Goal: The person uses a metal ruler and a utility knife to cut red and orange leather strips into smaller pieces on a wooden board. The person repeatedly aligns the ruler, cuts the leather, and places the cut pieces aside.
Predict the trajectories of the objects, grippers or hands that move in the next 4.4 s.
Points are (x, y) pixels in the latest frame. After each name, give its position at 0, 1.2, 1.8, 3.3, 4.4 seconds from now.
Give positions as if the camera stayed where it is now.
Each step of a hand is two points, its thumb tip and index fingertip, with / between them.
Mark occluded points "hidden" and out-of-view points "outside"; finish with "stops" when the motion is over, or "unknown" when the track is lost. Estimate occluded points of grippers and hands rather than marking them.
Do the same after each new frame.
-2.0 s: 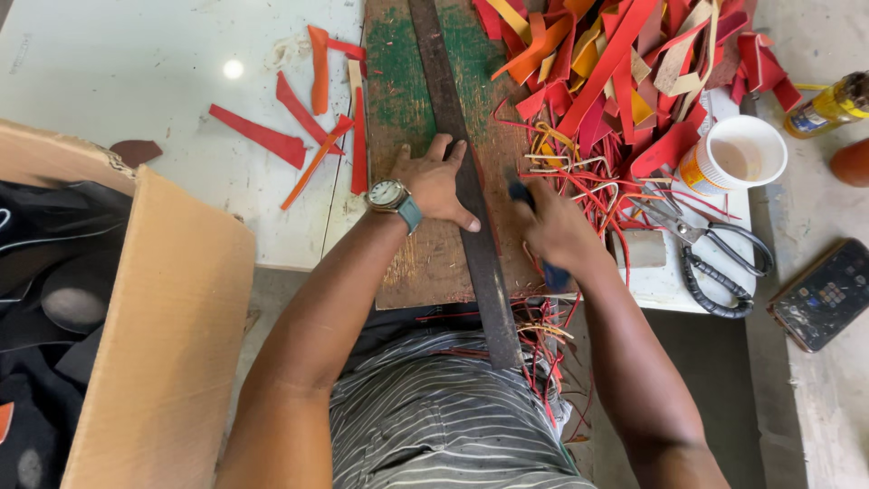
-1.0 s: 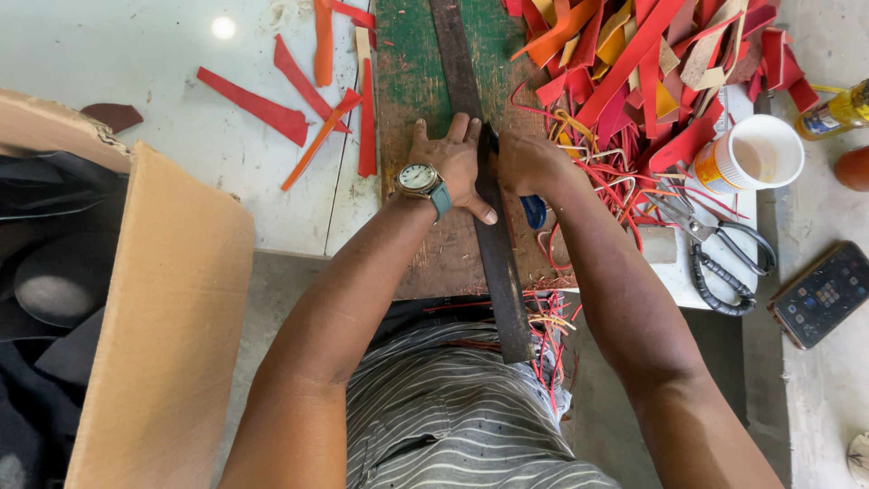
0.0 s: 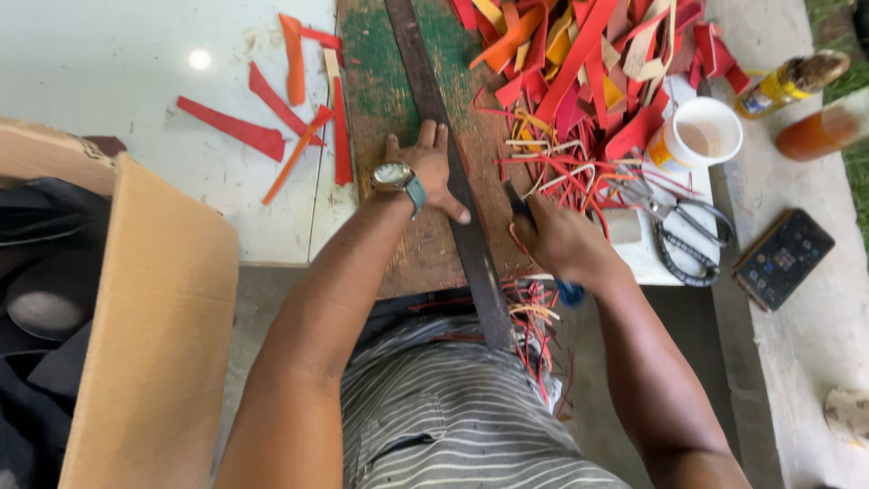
blue utility knife: (543, 247) (510, 252) (513, 187) (526, 222) (509, 314)
left hand: (462, 227)/(437, 121) (463, 228)/(434, 121) (460, 229)/(432, 122) (457, 230)/(463, 142) (459, 213)/(434, 118)
right hand: (521, 224)/(533, 222) (481, 227)/(500, 225) (483, 155)/(499, 158) (495, 204)/(515, 203) (472, 314)/(505, 270)

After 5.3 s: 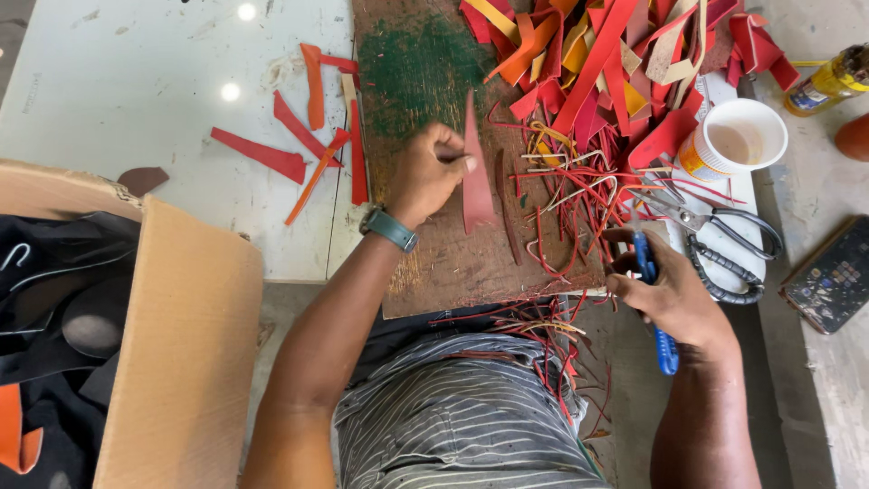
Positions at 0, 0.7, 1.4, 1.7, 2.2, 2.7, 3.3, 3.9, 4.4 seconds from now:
long dark metal ruler: hidden (496, 140) (505, 142) (457, 145) (449, 146) (440, 143) (441, 143) (437, 136) (444, 154)
blue utility knife: (653, 296) (609, 294) (614, 308) (535, 335) (504, 328) (490, 326) (496, 316) (503, 318) (538, 233)
reddish-brown tapered leather piece: (475, 177) (465, 182) (456, 171) (458, 179) (458, 179) (458, 179) hidden hidden hidden
left hand: (475, 158)/(461, 144) outside/(658, 479) (478, 219)/(469, 178) (459, 191)/(446, 150) (449, 181)/(439, 144) (437, 169)/(429, 140) (445, 182)/(434, 148) (451, 173)/(435, 135) (456, 196)/(436, 125)
right hand: (610, 286)/(610, 242) (567, 287)/(577, 251) (569, 299)/(582, 251) (505, 328)/(529, 281) (478, 337)/(497, 275) (468, 339)/(487, 277) (471, 329)/(489, 265) (473, 324)/(493, 261) (519, 199)/(528, 205)

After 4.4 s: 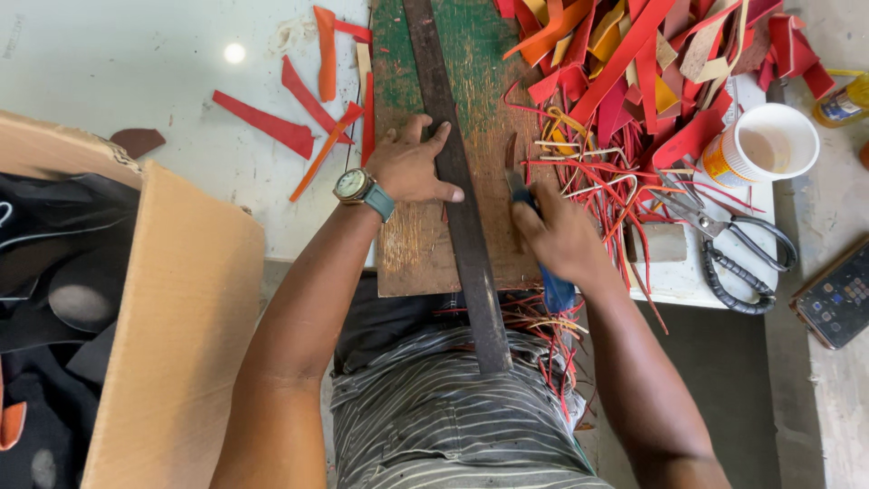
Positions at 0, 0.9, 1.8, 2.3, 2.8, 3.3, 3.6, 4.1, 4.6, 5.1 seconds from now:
long dark metal ruler: (451, 156) (436, 174) stops
blue utility knife: (540, 244) (498, 155) (504, 201) (520, 293) (503, 174) (498, 158) (500, 167) (497, 167) (508, 199) (541, 306)
left hand: (458, 199)/(443, 125) (465, 212)/(443, 111) (469, 214)/(445, 112) (467, 213)/(447, 113) (464, 229)/(446, 115) (468, 232)/(447, 120) stops
right hand: (524, 209)/(532, 215) (471, 123)/(488, 127) (475, 177)/(498, 176) (490, 262)/(513, 262) (480, 138)/(497, 142) (473, 127)/(492, 131) (476, 137)/(495, 141) (468, 139)/(491, 143) (478, 177)/(501, 172) (509, 268)/(529, 265)

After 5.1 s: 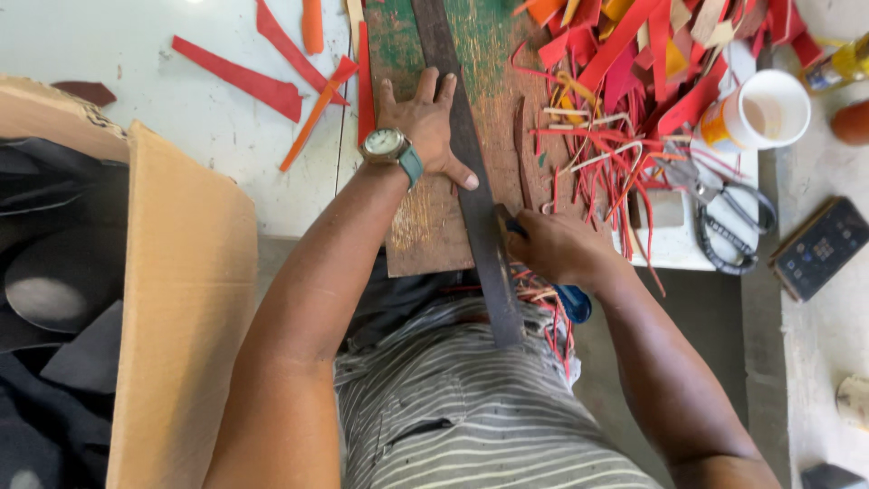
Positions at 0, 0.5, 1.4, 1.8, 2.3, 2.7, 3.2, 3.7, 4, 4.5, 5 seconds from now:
long dark metal ruler: (463, 136) (463, 136) (463, 136) (463, 136) (463, 136) (463, 136) (463, 136) (465, 137) (537, 93) (581, 47) (598, 43)
blue utility knife: (543, 265) (493, 120) (506, 183) (556, 278) (497, 124) (492, 124) (502, 178) (544, 339) (628, 260) (684, 229) (713, 227)
reddish-brown tapered leather piece: hidden hidden hidden hidden hidden hidden hidden (461, 170) (461, 170) (486, 158) (508, 157)
left hand: (471, 194)/(445, 72) (473, 198)/(444, 77) (471, 196)/(444, 77) (471, 197)/(445, 76) (466, 203)/(444, 81) (467, 204)/(445, 81) (466, 201)/(443, 79) (461, 197)/(439, 80) (462, 136)/(415, 84) (460, 166)/(442, 131) (472, 164)/(453, 141)
right hand: (513, 229)/(529, 225) (472, 92)/(485, 96) (481, 165)/(501, 161) (516, 248)/(531, 246) (470, 100)/(488, 103) (467, 104)/(489, 108) (479, 158)/(494, 147) (477, 313)/(511, 277) (547, 262)/(583, 217) (554, 232)/(585, 187) (562, 200)/(572, 189)

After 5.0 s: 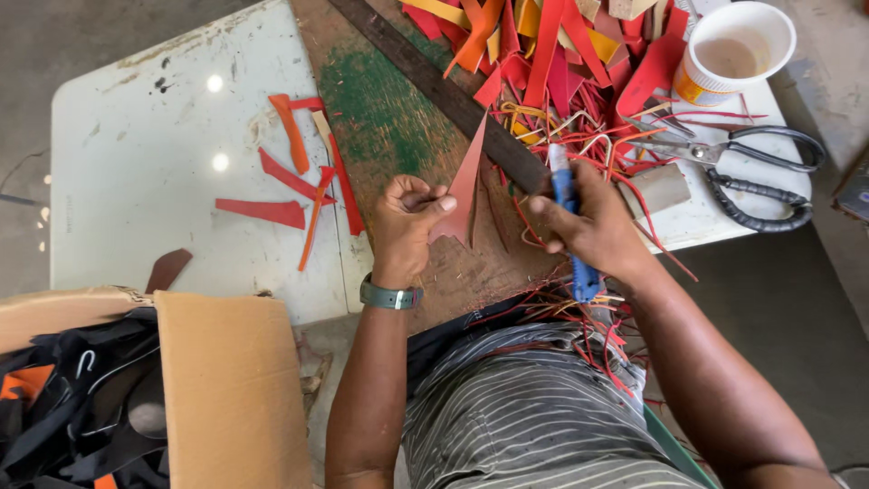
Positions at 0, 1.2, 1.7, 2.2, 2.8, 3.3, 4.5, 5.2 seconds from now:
blue utility knife: (572, 224) (494, 241) (483, 252) stops
reddish-brown tapered leather piece: (462, 190) (437, 151) (410, 148) (428, 93) (494, 67) stops
black-handled scissors: (717, 158) (717, 158) (724, 155) (708, 153) (562, 219) (554, 220) (552, 213) (548, 212)
left hand: (449, 200)/(426, 188) (451, 195)/(441, 183) (417, 193)/(384, 172) (465, 158)/(442, 115) (522, 143)/(506, 100) stops
right hand: (535, 207)/(547, 192) (468, 229)/(476, 194) (775, 187)/(771, 145) (742, 181)/(755, 137) (540, 277)/(540, 248) (527, 266)/(543, 250) (537, 265)/(542, 250) (528, 249)/(542, 243)

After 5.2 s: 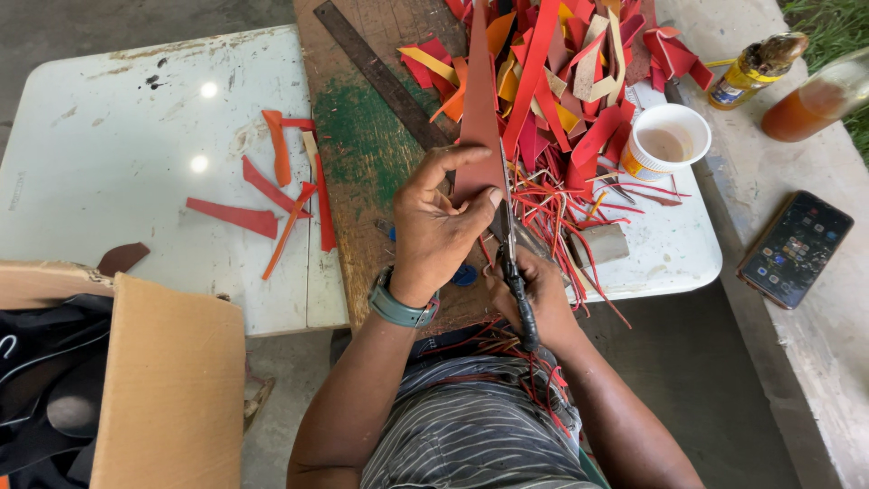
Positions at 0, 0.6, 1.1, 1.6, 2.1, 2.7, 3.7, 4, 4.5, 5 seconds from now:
long dark metal ruler: (428, 133) (428, 133) (428, 133) (412, 141) (440, 151) (434, 146) (463, 152) (461, 155) (450, 149) (461, 158)
blue utility knife: (458, 273) (458, 273) (458, 273) (458, 273) (397, 245) (466, 211) (517, 207) (503, 220) (498, 223) (493, 221)
reddish-brown tapered leather piece: (479, 125) (553, 51) stops
black-handled scissors: (509, 251) (631, 215) (632, 214) (625, 212) stops
straight red leather strip: (324, 204) (324, 204) (324, 204) (324, 204) (322, 191) (305, 196) (388, 219) (379, 223) (396, 198) (422, 207)
left hand: (496, 189)/(485, 150) (531, 183)/(537, 162) (404, 439)/(422, 415) (279, 251)/(269, 244) (333, 206)/(319, 205) (312, 206)/(287, 187) (382, 226)/(377, 215) (376, 258)/(373, 250) (392, 205)/(376, 190) (419, 262)/(420, 242)
right hand: (489, 284)/(502, 281) (645, 262)/(660, 218) (662, 231)/(666, 202) (491, 230)/(497, 200) (470, 278)/(462, 246) (498, 250)/(527, 217) (553, 245)/(563, 216) (545, 254)/(557, 216) (537, 256)/(548, 214) (546, 257)/(549, 204)

